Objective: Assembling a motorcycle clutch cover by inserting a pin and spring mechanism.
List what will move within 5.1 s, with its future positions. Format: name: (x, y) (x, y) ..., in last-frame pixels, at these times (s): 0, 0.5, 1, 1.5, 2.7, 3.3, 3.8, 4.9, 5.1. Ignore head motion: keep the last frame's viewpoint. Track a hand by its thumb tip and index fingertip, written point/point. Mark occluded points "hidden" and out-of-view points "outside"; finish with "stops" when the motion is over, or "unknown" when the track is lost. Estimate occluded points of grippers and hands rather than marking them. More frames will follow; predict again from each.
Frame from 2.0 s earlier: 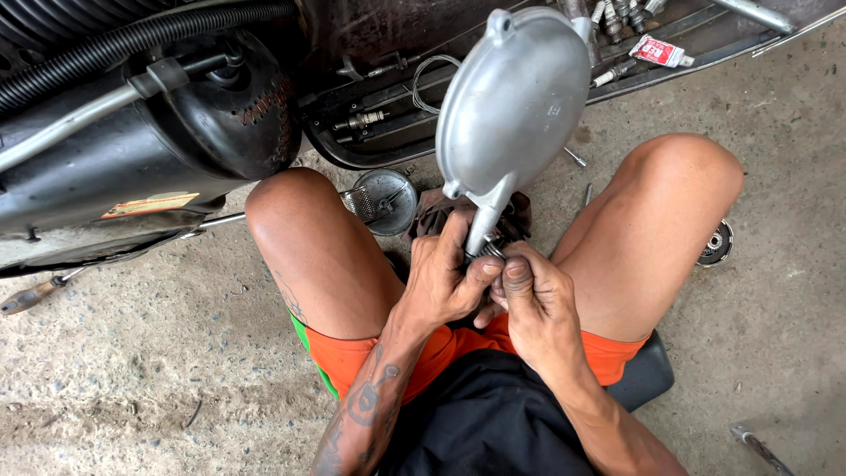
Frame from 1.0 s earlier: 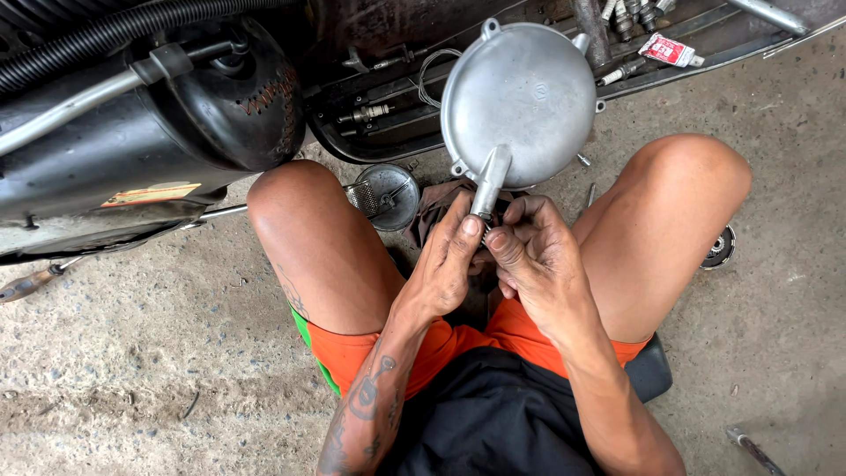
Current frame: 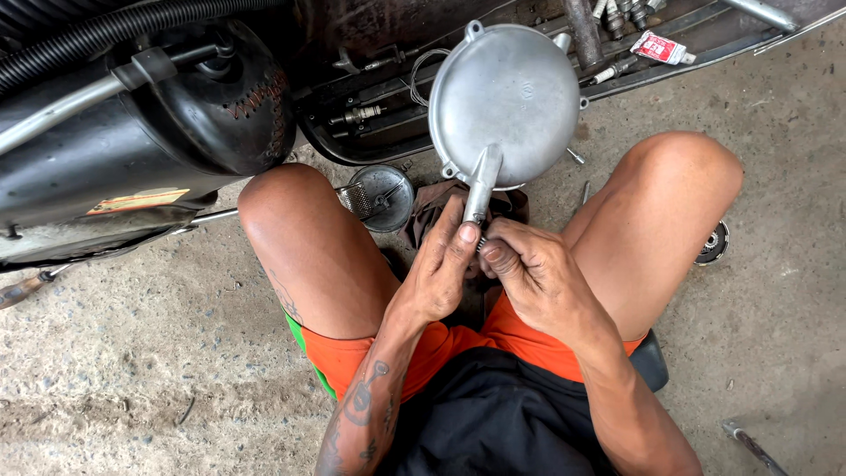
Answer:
round silver clutch cover: (505, 106) (507, 97) (519, 100) (514, 103) (481, 101) (465, 99) (449, 94) (416, 98) (400, 97)
small steel coil spring: (482, 242) (492, 241) (495, 239) (484, 233) (478, 235) (474, 234) (470, 232) (453, 232) (447, 229)
pliers with dark handles: hidden hidden hidden hidden hidden hidden hidden (529, 265) (500, 304)
left hand: (473, 225)/(496, 224) (477, 235)/(497, 220) (489, 241)/(502, 227) (478, 238)/(494, 222) (467, 214)/(488, 221) (459, 218)/(480, 219) (451, 219)/(472, 217) (435, 221)/(453, 217) (430, 222)/(448, 219)
right hand: (483, 241)/(481, 270) (506, 237)/(492, 266) (513, 241)/(494, 272) (489, 233)/(485, 267) (513, 219)/(511, 213) (531, 208)/(527, 199) (494, 215)/(515, 206) (563, 307)/(558, 321) (529, 353)/(487, 330)

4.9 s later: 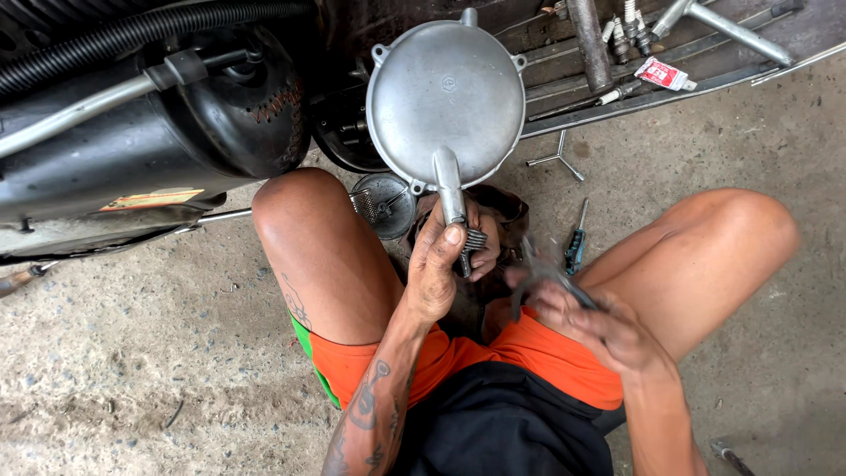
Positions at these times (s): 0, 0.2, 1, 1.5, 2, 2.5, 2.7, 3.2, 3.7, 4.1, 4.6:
round silver clutch cover: (446, 107) (435, 105) (437, 103) (431, 103) (428, 104) (422, 105) (421, 111) (467, 119) (517, 132) (514, 135) (511, 129)
small steel coil spring: (475, 239) (472, 236) (474, 230) (477, 229) (481, 228) (490, 226) (486, 225) (518, 246) (526, 251) (517, 259) (516, 260)
pliers with dark handles: (542, 275) (519, 312) (480, 314) (496, 299) (490, 295) (494, 297) (554, 294) (550, 228) (534, 232) (516, 236) (522, 226)
left hand: (458, 228)/(475, 225) (458, 229)/(472, 226) (456, 225)/(479, 222) (459, 225)/(482, 220) (462, 224)/(482, 218) (473, 226)/(470, 219) (466, 222)/(466, 216) (480, 227)/(500, 224) (505, 243)/(533, 202) (500, 242)/(534, 217) (510, 246)/(515, 246)
right hand: (575, 318)/(570, 332) (548, 362)/(504, 338) (528, 397)/(456, 335) (540, 372)/(481, 324) (528, 362)/(471, 324) (531, 365)/(473, 333) (546, 338)/(526, 319) (533, 256)/(526, 243) (542, 251)/(549, 258) (526, 256)/(536, 269) (529, 260)/(529, 254)

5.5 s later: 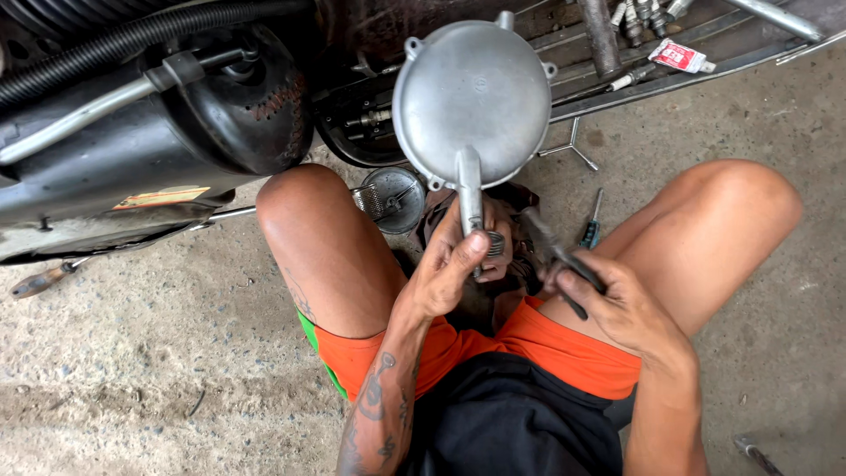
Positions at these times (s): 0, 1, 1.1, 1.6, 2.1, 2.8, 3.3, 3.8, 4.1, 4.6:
round silver clutch cover: (472, 106) (488, 109) (496, 111) (493, 110) (486, 110) (474, 110) (473, 114) (456, 108) (471, 111) (467, 118)
small steel coil spring: (493, 245) (505, 268) (509, 271) (511, 274) (510, 262) (498, 243) (494, 237) (496, 249) (494, 244) (504, 241)
left hand: (482, 234)/(495, 231) (493, 252)/(515, 221) (505, 262)/(522, 215) (499, 264)/(517, 213) (493, 252)/(513, 198) (477, 222)/(502, 222) (474, 222)/(486, 227) (474, 235)/(485, 235) (475, 237)/(492, 244) (463, 219)/(508, 206)
right hand: (559, 274)/(546, 282) (495, 279)/(488, 267) (499, 282)/(486, 279) (507, 283)/(498, 284) (504, 270)/(503, 280) (486, 251)/(487, 245) (482, 244)/(488, 248) (489, 251)/(488, 258) (494, 245)/(483, 247) (509, 249)/(492, 252)

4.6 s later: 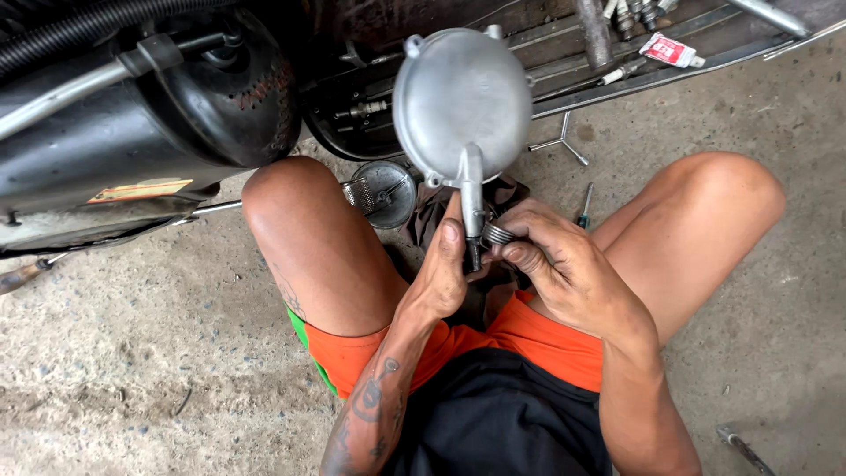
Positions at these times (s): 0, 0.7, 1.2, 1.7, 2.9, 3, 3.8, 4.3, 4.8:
round silver clutch cover: (461, 108) (495, 115) (514, 110) (531, 117) (522, 126) (522, 123) (520, 116) (494, 114) (474, 106)
small steel coil spring: (498, 235) (508, 256) (508, 263) (515, 265) hidden hidden (511, 258) (499, 240) (487, 239)
left hand: (457, 212)/(502, 200) (500, 239)/(515, 231) (510, 257)/(519, 234) (506, 245)/(521, 239) (513, 256)/(521, 237) (514, 255)/(521, 238) (511, 267)/(516, 248) (500, 228)/(526, 230) (472, 222)/(495, 229)
right hand: (504, 244)/(486, 246) (500, 259)/(504, 273) (514, 272)/(500, 275) (519, 271)/(508, 267) (512, 270)/(494, 280) (512, 274)/(497, 281) (525, 269)/(507, 284) (501, 250)/(506, 227) (512, 226)/(505, 218)

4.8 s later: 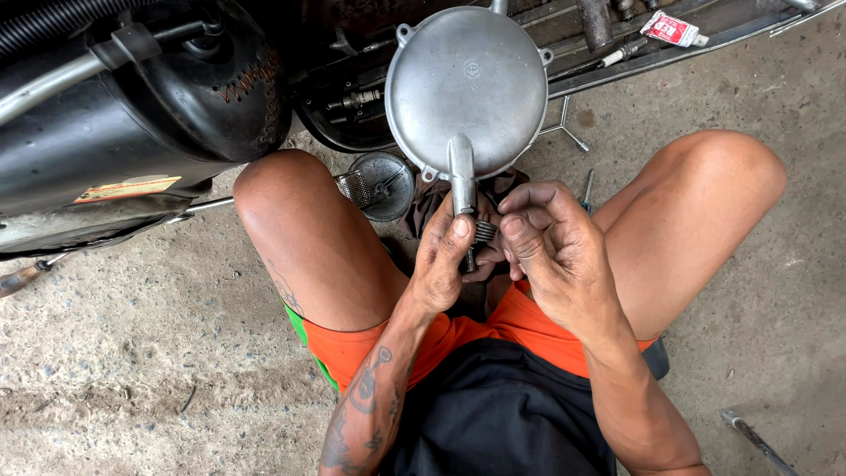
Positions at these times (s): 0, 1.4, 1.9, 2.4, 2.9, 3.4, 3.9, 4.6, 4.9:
round silver clutch cover: (467, 94) (477, 89) (495, 98) (508, 107) (521, 117) (530, 133) (535, 139) stops
small steel coil spring: (484, 231) (467, 237) (468, 257) (473, 260) (477, 260) (483, 260) (483, 258) (488, 264) (489, 264)
pliers with dark handles: hidden hidden hidden hidden (530, 282) (544, 266) (548, 268) (566, 248) (558, 244)
left hand: (468, 214)/(492, 221) (444, 221)/(476, 227) (453, 241)/(482, 248) (456, 243)/(484, 250) (469, 239)/(488, 256) (478, 234)/(492, 262) (481, 237)/(476, 258) (487, 234)/(498, 262) (486, 237)/(497, 261)
right hand: (509, 218)/(502, 209) (489, 215)/(508, 196) (498, 201)/(510, 200) (501, 200)/(510, 209) (565, 309)/(552, 312) (562, 314)/(530, 272) (581, 314)/(547, 250) (556, 315)/(542, 297) (553, 301)/(555, 314)

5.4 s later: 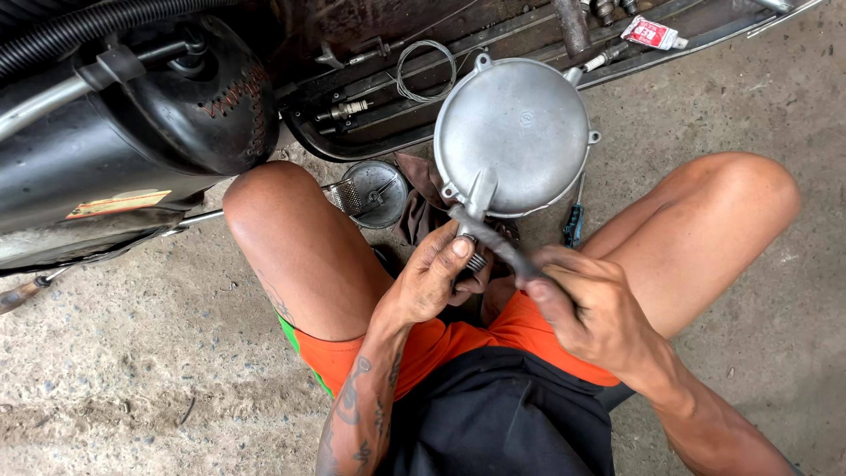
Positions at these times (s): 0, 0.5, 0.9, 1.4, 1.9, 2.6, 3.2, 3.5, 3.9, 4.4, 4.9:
round silver clutch cover: (512, 138) (511, 134) (511, 133) (531, 149) (514, 139) (520, 169) (528, 163) (525, 170) (543, 173) (514, 128) (469, 109)
small steel coil spring: (476, 262) (474, 260) (483, 258) (484, 248) (484, 240) (486, 221) (492, 229) (497, 222) (494, 225) (471, 197) (434, 174)
pliers with dark handles: (500, 245) (516, 249) (556, 240) (501, 232) (520, 239) (523, 228) (536, 217) (531, 202) (521, 215) (497, 181) (455, 166)
left hand: (470, 237)/(487, 262) (467, 237)/(490, 257) (477, 226)/(498, 253) (488, 230)/(495, 244) (504, 240)/(492, 231) (495, 228)/(488, 227) (494, 249)/(489, 203) (507, 256)/(492, 196) (494, 240)/(493, 197) (470, 204)/(464, 159) (431, 185)/(428, 145)
right hand: (528, 277)/(535, 309) (543, 279)/(543, 304) (493, 287)/(495, 256) (483, 260)/(478, 253) (501, 247)/(498, 242) (495, 227)/(492, 229) (501, 235)/(493, 232) (505, 227)/(494, 223) (504, 233)/(497, 227) (484, 201)/(477, 191) (439, 177)/(438, 173)

